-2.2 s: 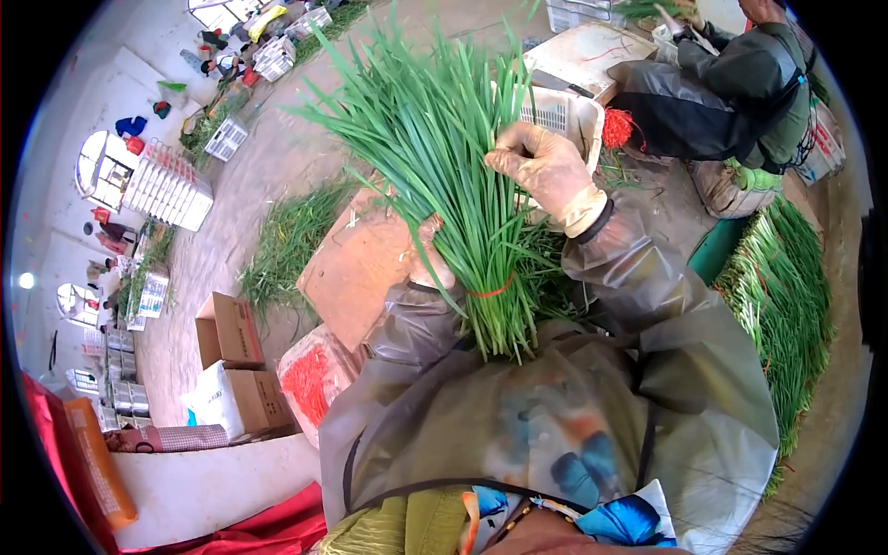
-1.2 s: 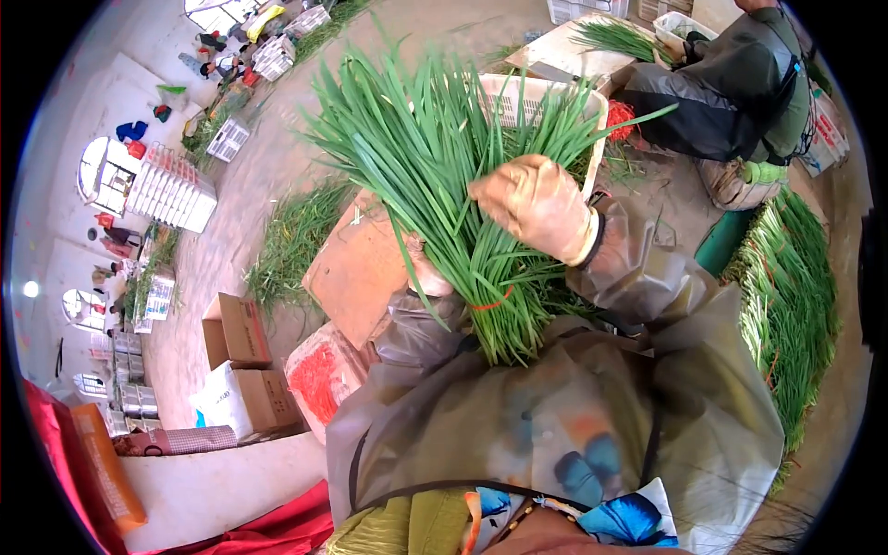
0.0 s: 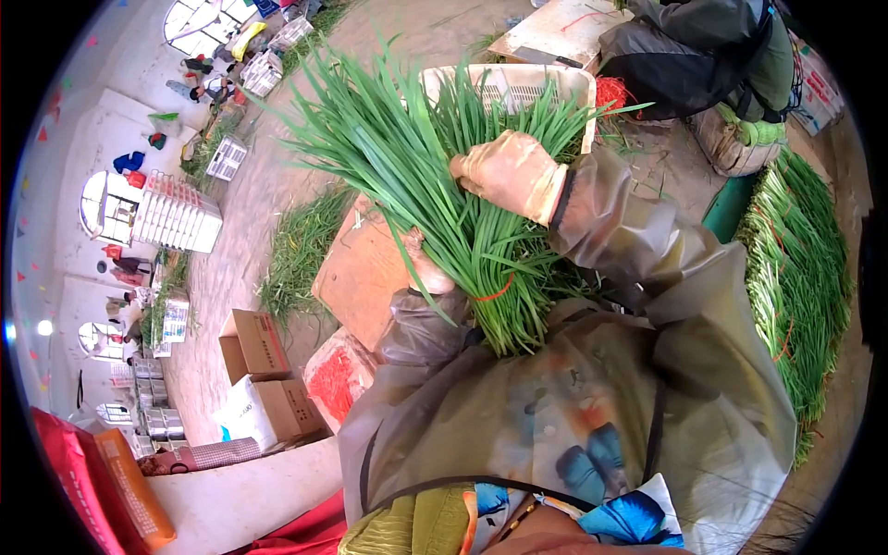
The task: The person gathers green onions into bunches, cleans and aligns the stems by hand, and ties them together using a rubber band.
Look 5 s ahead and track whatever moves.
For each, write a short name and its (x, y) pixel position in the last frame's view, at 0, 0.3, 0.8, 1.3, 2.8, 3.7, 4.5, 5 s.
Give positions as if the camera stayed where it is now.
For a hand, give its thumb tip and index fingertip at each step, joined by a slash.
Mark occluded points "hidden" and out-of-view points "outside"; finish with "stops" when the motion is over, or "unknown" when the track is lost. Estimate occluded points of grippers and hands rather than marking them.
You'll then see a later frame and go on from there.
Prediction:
green onion bunch tied with red band: (441, 191) (443, 194) (445, 196) (446, 200) (435, 198) (438, 198) (424, 193) (431, 191)
right hand: (470, 177)/(469, 167) (462, 188)/(468, 176) (450, 194)/(466, 178) (466, 191)/(476, 184) (479, 209)/(458, 201) (475, 166)/(462, 131) (555, 110)/(558, 106) (484, 91)/(477, 87)

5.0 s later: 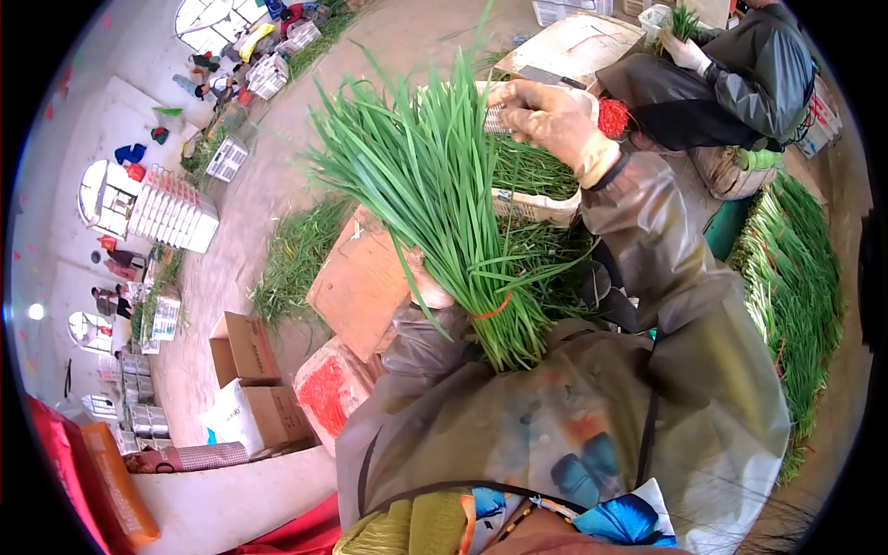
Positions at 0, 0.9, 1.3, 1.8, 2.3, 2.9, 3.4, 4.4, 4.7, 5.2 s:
green onion bunch tied with red band: (441, 205) (448, 200) (448, 205) (450, 196) (454, 195) (459, 163) (457, 196) (487, 195) (494, 197) (693, 258)
left hand: (419, 246)/(429, 208) (439, 246)/(449, 219) (438, 251)/(451, 227) (435, 244)/(450, 223) (438, 241)/(456, 217) (483, 201)/(446, 157) (436, 230)/(466, 207) (452, 213)/(470, 196) (471, 199)/(479, 189) (433, 216)/(448, 212)
right hand: (502, 109)/(496, 105) (427, 114)/(423, 81) (442, 124)/(445, 108) (526, 59)/(537, 51) (408, 14)/(419, 7) (495, 182)/(489, 171) (501, 204)/(493, 194) (526, 186)/(526, 171) (525, 260)/(526, 220) (713, 271)/(698, 258)

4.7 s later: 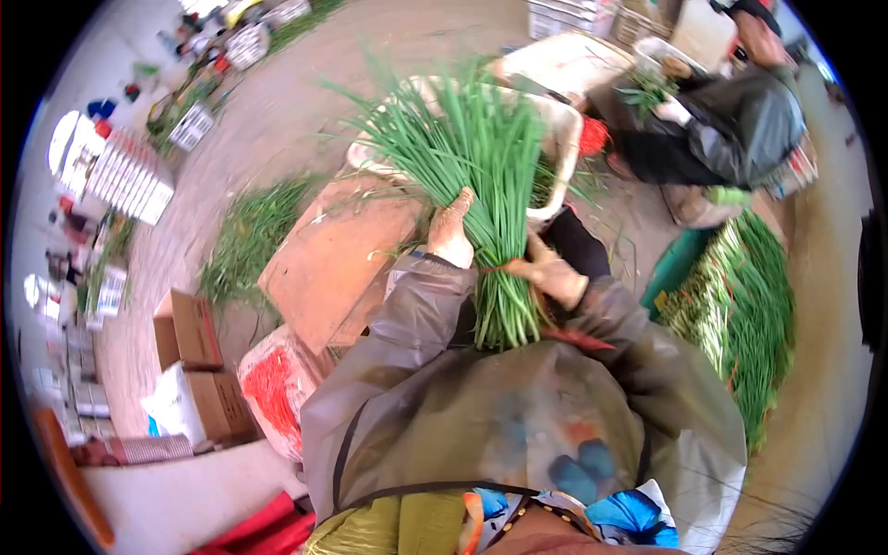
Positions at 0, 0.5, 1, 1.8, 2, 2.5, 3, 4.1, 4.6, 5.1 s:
green onion bunch tied with red band: (486, 194) (667, 276) (678, 476) hidden hidden hidden hidden hidden hidden hidden
loose bunch of green onions: hidden hidden hidden hidden hidden (482, 182) (464, 193) (472, 143) (459, 147) (388, 172)
left hand: (464, 193)/(471, 184) (411, 207)/(426, 205) (490, 226)/(502, 224) (483, 263)/(489, 241) (469, 265)/(466, 249) (470, 261)/(470, 242) (474, 262)/(475, 246) (471, 254)/(472, 239) (493, 197)/(512, 165) (412, 196)/(389, 167)
right hand: (508, 261)/(512, 221) (684, 290)/(670, 277) (667, 470)/(665, 457) (517, 173)/(521, 167) (499, 197)/(507, 184) (509, 190)/(514, 188) (493, 223)/(512, 222) (510, 152)/(504, 161) (520, 178)/(513, 190) (480, 100)/(473, 103)

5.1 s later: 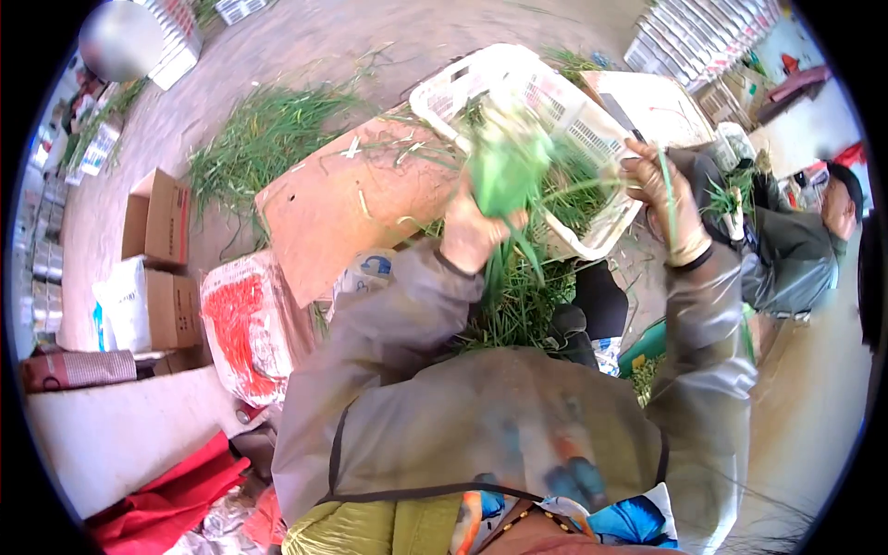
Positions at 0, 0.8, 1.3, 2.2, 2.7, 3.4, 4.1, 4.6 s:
loose bunch of green onions: (506, 173) (388, 160) (399, 165) (443, 270) (415, 311) (365, 325) (393, 324) (399, 335)
left hand: (524, 216)/(509, 168) (458, 204)/(431, 184) (421, 198)/(444, 184) (430, 353)/(451, 311) (411, 380)/(421, 350) (370, 390)/(396, 351) (393, 389)/(405, 342) (391, 394)/(413, 357)
right hand: (645, 164)/(627, 153) (422, 134)/(398, 113) (427, 146)/(429, 139) (568, 158)/(538, 148) (534, 168)/(520, 172) (495, 265)/(495, 240) (484, 216)/(483, 215) (523, 198)/(524, 208)

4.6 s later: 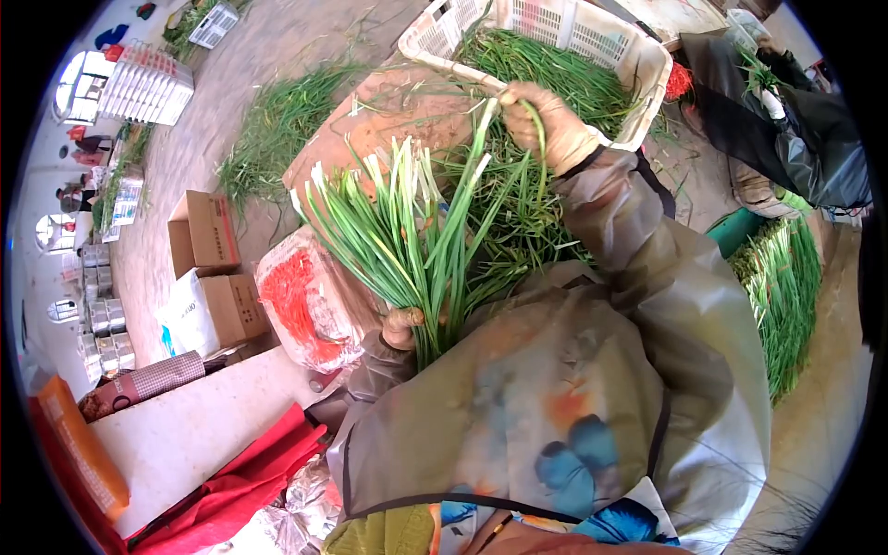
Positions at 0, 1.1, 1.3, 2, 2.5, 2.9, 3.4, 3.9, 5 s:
left hand: (420, 320)/(443, 281) (415, 316)/(421, 262) (413, 315)/(422, 262) (414, 319)/(422, 268) (418, 320)/(428, 270) (419, 322)/(429, 272) (424, 318)/(432, 271) (432, 322)/(421, 258) (410, 314)/(446, 255)
right hand: (505, 91)/(510, 101) (466, 127)/(464, 121) (510, 62)/(495, 71) (448, 174)/(462, 160) (474, 179)/(471, 166) (492, 338)/(490, 332) (459, 141)/(453, 155) (480, 123)/(473, 125) (447, 166)/(446, 180)

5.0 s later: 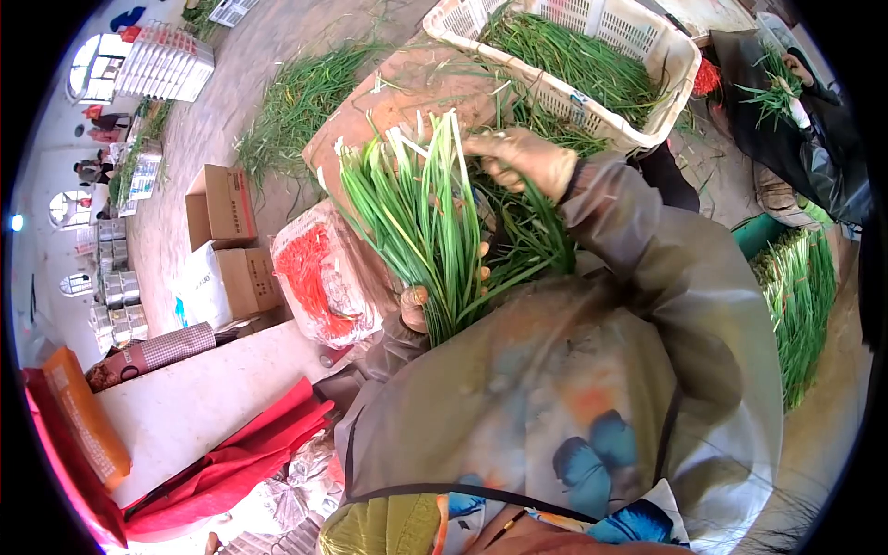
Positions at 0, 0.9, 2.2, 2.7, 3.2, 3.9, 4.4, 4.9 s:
loose bunch of green onions: (423, 239) (416, 237) (385, 250) (405, 237) (383, 250) (352, 221) (358, 211) (401, 150)
small handful of green onion stalks: (541, 208) (510, 211) (563, 139) (473, 183) (474, 211) (521, 154) (551, 149) (513, 157)
left hand: (423, 292)/(463, 235) (449, 290)/(464, 231) (414, 290)/(413, 240) (446, 292)/(443, 220) (424, 285)/(417, 216) (398, 263)/(391, 201) (408, 241)/(397, 196) (469, 181)/(449, 147)
right hand: (468, 144)/(466, 158) (452, 160)/(459, 153) (551, 57)/(547, 61) (431, 125)/(430, 119) (439, 157)/(441, 147) (524, 42)/(516, 46) (526, 36)/(519, 43) (482, 91)/(478, 91)

